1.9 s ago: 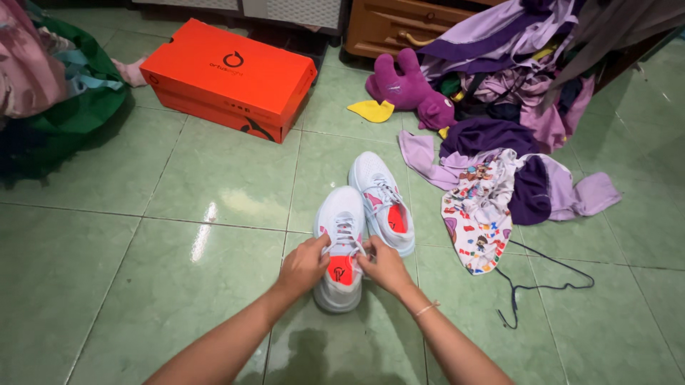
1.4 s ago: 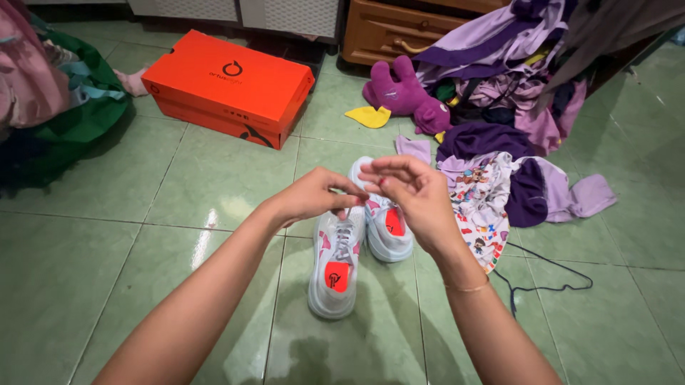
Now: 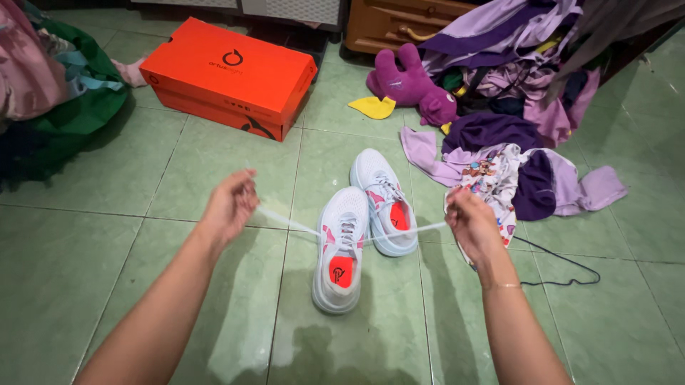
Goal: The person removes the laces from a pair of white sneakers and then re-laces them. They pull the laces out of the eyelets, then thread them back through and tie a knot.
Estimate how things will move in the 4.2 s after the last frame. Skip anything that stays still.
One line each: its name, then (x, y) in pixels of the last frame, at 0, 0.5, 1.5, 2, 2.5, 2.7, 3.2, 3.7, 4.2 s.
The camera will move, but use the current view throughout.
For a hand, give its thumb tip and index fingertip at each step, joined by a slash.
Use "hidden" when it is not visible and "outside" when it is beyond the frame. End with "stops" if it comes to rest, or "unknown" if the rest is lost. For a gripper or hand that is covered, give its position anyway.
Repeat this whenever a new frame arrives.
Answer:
white shoelace: (345, 237) (352, 236) (349, 248) (347, 248) (351, 251) (349, 250) (352, 252) (350, 250) (349, 247)
left hand: (252, 175)/(260, 173) (359, 254)/(351, 253) (350, 260)/(350, 255) (346, 259)/(348, 254) (348, 259)/(349, 254) (350, 261)/(349, 254) (352, 261)/(352, 256) (347, 260)/(352, 255) (348, 254)/(349, 255)
right hand: (453, 196)/(447, 194) (371, 251)/(371, 250) (359, 253)/(360, 251) (361, 258)/(358, 252) (358, 255)/(357, 259) (361, 255)/(362, 260) (363, 254)/(364, 258) (360, 252)/(363, 256) (360, 250)/(362, 248)

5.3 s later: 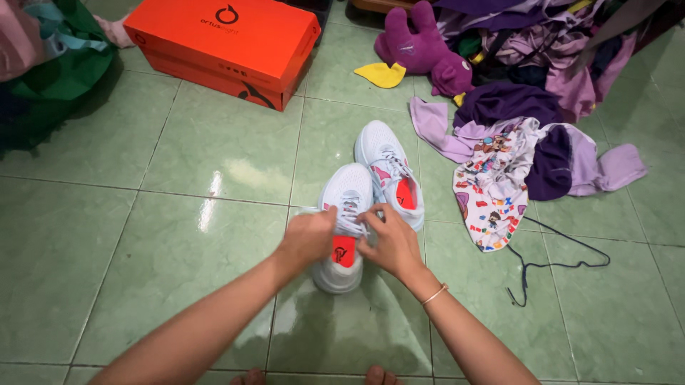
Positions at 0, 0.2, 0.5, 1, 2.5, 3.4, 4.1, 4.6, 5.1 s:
left hand: (328, 238)/(329, 221) (329, 228)/(327, 220) (332, 228)/(338, 230) (332, 239)/(336, 235) (337, 230)/(328, 223) (343, 231)/(336, 232) (340, 231)/(338, 230) (342, 246)/(337, 233) (339, 243)/(339, 227)
right hand: (363, 243)/(361, 222) (364, 238)/(361, 222) (353, 245)/(353, 238) (347, 240)/(346, 241) (351, 235)/(347, 236) (348, 236)/(344, 235) (349, 237)/(347, 234) (347, 238)/(345, 234) (347, 236)/(353, 235)

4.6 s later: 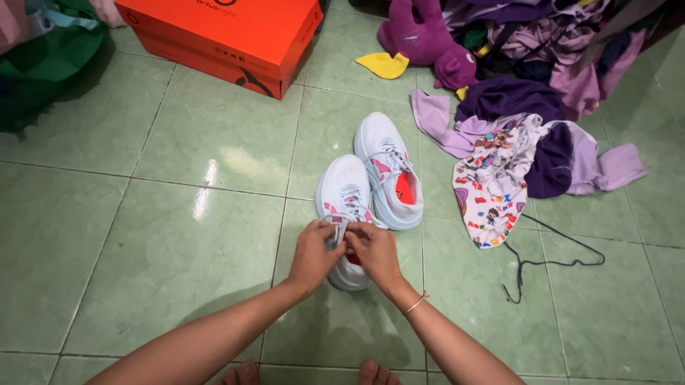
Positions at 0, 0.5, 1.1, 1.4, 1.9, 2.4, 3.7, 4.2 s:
white sneaker with pink logo: (346, 220) (348, 222) (348, 223) (336, 223) (339, 222) (336, 230) (331, 224) (335, 264)
white shoelace: (347, 218) (351, 217) (349, 214) (348, 211) (346, 213) (345, 212) (347, 209) (343, 242)
left hand: (343, 242)/(337, 228) (340, 238)/(340, 223) (337, 233)/(337, 219) (338, 213)/(336, 208) (336, 225)/(336, 217) (336, 209)/(336, 209) (347, 268)/(334, 266) (285, 127)/(346, 110)
right hand: (348, 234)/(345, 229) (348, 232)/(354, 231) (351, 233)/(358, 234) (358, 206)/(360, 203) (350, 238)/(354, 217) (352, 218)/(353, 215) (371, 159)/(369, 154) (476, 134)/(413, 113)

